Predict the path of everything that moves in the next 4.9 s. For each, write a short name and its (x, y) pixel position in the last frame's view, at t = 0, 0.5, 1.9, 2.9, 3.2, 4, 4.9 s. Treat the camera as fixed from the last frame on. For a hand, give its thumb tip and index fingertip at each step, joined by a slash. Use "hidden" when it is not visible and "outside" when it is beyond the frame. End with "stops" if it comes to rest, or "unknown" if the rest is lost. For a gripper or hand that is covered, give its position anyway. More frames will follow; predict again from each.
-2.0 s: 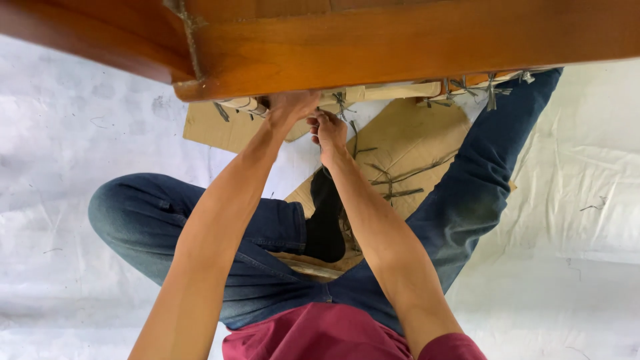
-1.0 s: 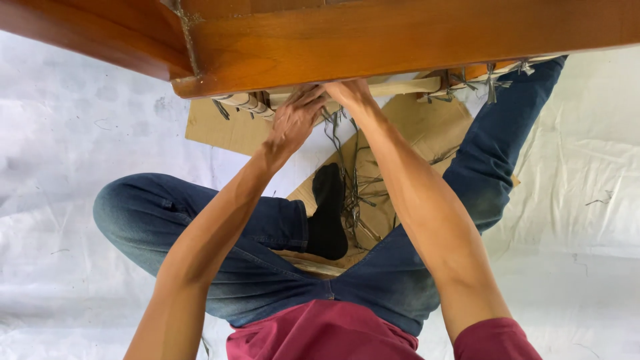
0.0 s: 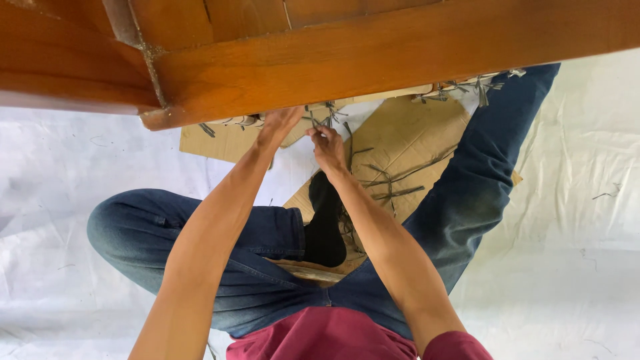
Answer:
gray raffia string: (314, 121) (304, 107) (304, 121) (304, 110) (310, 116) (301, 113) (307, 111)
left hand: (300, 97)/(299, 85) (304, 116)/(308, 117) (300, 137)/(304, 142) (308, 113)/(304, 112) (304, 105)/(308, 116) (294, 131)/(293, 137) (300, 99)/(304, 92)
right hand: (311, 131)/(307, 135) (308, 148)/(306, 145) (303, 103)/(305, 98) (318, 104)/(308, 103) (317, 106)/(311, 101) (318, 110)/(318, 104) (312, 125)/(312, 117)

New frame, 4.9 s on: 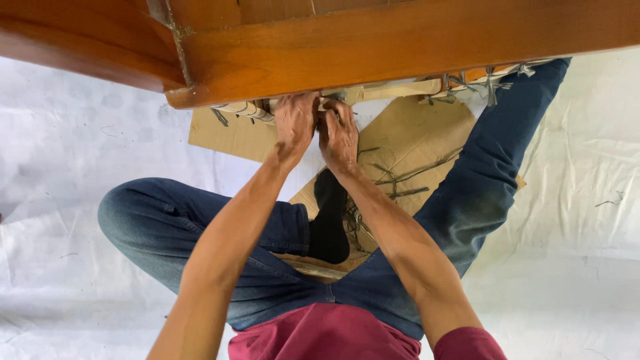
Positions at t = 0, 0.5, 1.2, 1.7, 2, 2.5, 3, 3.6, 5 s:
gray raffia string: (319, 106) (328, 103) (327, 98) (325, 96) (324, 97) (322, 99) (301, 105) stops
left hand: (311, 95)/(316, 89) (312, 107)/(319, 101) (320, 100)/(316, 97) (315, 102)/(315, 96) (314, 106)/(312, 99) (314, 99)/(313, 93) (305, 113)/(304, 98) (314, 169)/(312, 157) (339, 232)/(342, 206)
right hand: (323, 120)/(324, 112) (331, 109)/(333, 107) (325, 104)/(325, 104) (321, 104)/(320, 102) (323, 105)/(319, 106) (325, 109)/(325, 110) (373, 152)/(375, 146) (345, 173)/(349, 164) (386, 167)/(383, 171)

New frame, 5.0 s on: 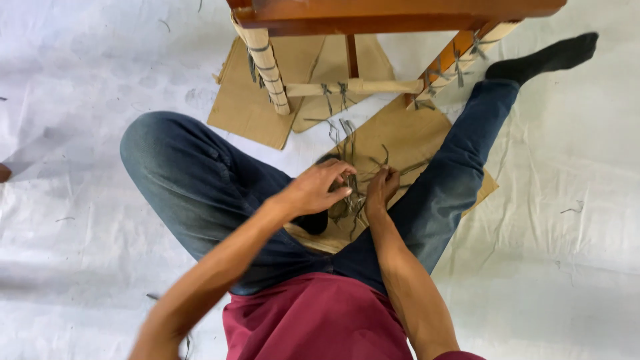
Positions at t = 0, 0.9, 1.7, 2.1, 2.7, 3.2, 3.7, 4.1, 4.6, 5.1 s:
gray raffia string: (383, 163) (309, 132) (305, 110) (299, 114) hidden hidden (305, 112) stops
left hand: (349, 192)/(353, 172) (310, 113)/(308, 102) (301, 112)/(300, 105) (295, 124)/(294, 120) (306, 118)/(307, 110) (309, 117)/(311, 118) (303, 112)/(302, 108) (305, 119)/(303, 117) (302, 124)/(302, 125) (301, 122)/(300, 122)
right hand: (385, 167)/(382, 171) (309, 124)/(310, 123) (296, 138)/(296, 144) (306, 120)/(308, 126) (321, 101)/(321, 91) (309, 136)/(308, 126) (300, 147)/(299, 148) (299, 141)/(299, 134) (318, 128)/(315, 131) (307, 105)/(305, 106)

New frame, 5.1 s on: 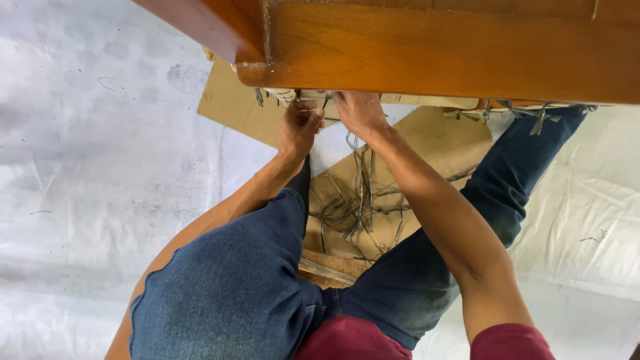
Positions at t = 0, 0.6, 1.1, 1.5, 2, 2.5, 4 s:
left hand: (320, 110)/(317, 108) (316, 94)/(322, 102) (319, 108)/(320, 102) (324, 102)/(324, 101) (320, 96)/(322, 103) (316, 109)/(317, 118) (323, 99)/(326, 91)
right hand: (330, 90)/(327, 90) (320, 99)/(330, 100) (326, 101)/(324, 98) (329, 94)/(331, 102) (331, 103)/(332, 97) (350, 86)/(354, 82) (336, 109)/(335, 105)

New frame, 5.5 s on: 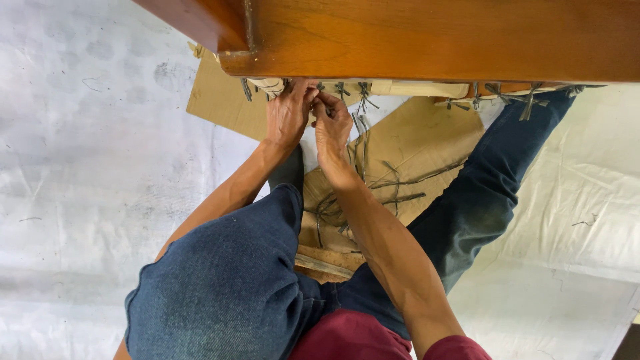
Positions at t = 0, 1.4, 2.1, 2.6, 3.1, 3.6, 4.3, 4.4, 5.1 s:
gray raffia string: (319, 89) (342, 105) stops
gray raffia string: hidden (366, 176) (419, 125) (411, 102) (404, 115) (410, 118) (431, 113) (433, 113) (419, 122)
left hand: (313, 90)/(312, 82) (211, 186)/(202, 176) (303, 214)/(299, 210) (422, 69)/(419, 61) (408, 69)/(397, 72) (426, 88)/(422, 82) (416, 90)/(416, 82) (420, 96)/(418, 87) (390, 80)/(382, 83)
right hand: (318, 99)/(318, 95) (368, 167)/(373, 169) (421, 134)/(415, 133) (413, 105)/(410, 100) (409, 102)/(404, 102) (410, 138)/(399, 140) (464, 103)/(451, 111) (468, 100)/(452, 106) (435, 138)/(428, 148)

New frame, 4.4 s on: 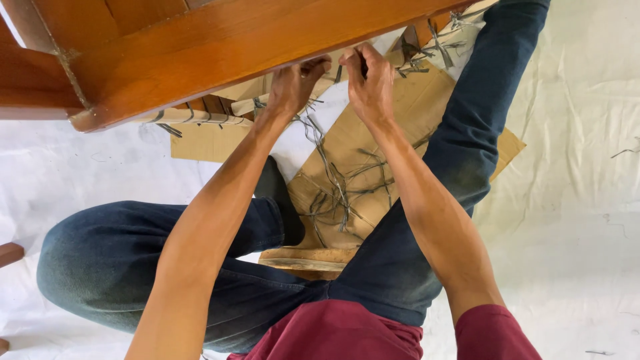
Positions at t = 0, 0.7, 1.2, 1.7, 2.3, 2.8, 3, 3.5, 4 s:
gray raffia string: (338, 74) (338, 87) (315, 98) (299, 94) (304, 94) (308, 88) (309, 91) (311, 87) (313, 86)
left hand: (325, 62)/(324, 55) (296, 58)/(294, 63) (304, 90)/(304, 95) (300, 102)/(303, 108) (307, 107)/(307, 112) (289, 102)/(291, 98) (305, 86)/(300, 87) (296, 74)/(292, 93) (290, 76)/(296, 86)
right hand: (350, 50)/(345, 61) (353, 96)/(355, 109) (322, 99)/(322, 97) (301, 89)/(303, 82) (329, 113)/(329, 116) (317, 98)/(315, 104) (316, 99)/(314, 104) (321, 96)/(316, 101) (329, 87)/(324, 99)

